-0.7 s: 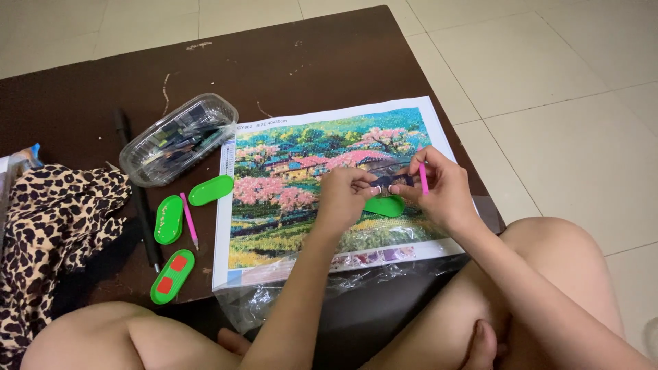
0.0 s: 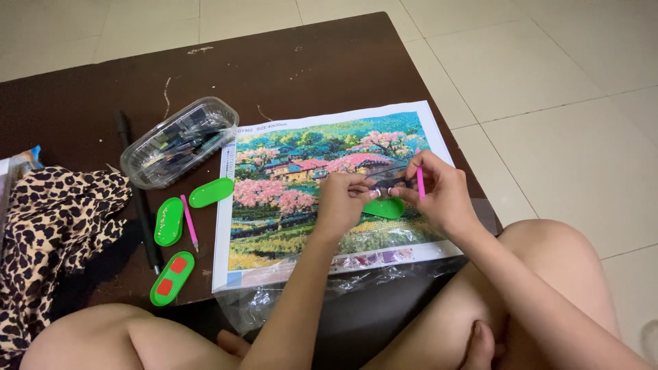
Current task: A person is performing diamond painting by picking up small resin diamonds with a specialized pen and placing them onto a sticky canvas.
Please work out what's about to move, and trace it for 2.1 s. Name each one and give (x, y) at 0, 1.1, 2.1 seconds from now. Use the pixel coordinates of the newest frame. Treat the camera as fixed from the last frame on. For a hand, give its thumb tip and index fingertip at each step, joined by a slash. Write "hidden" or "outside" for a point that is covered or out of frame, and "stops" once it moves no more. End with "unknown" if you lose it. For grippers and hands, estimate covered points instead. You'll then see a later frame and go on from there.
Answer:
small clear bag of dark resin diamonds: (389, 179) (394, 178) (311, 186)
pink diamond painting pen: (421, 182) (440, 183) hidden
left hand: (377, 195)/(375, 183) (373, 190)/(372, 179) (284, 191)/(289, 183)
right hand: (392, 193)/(407, 178) (405, 193)/(427, 180) (355, 185)/(353, 192)

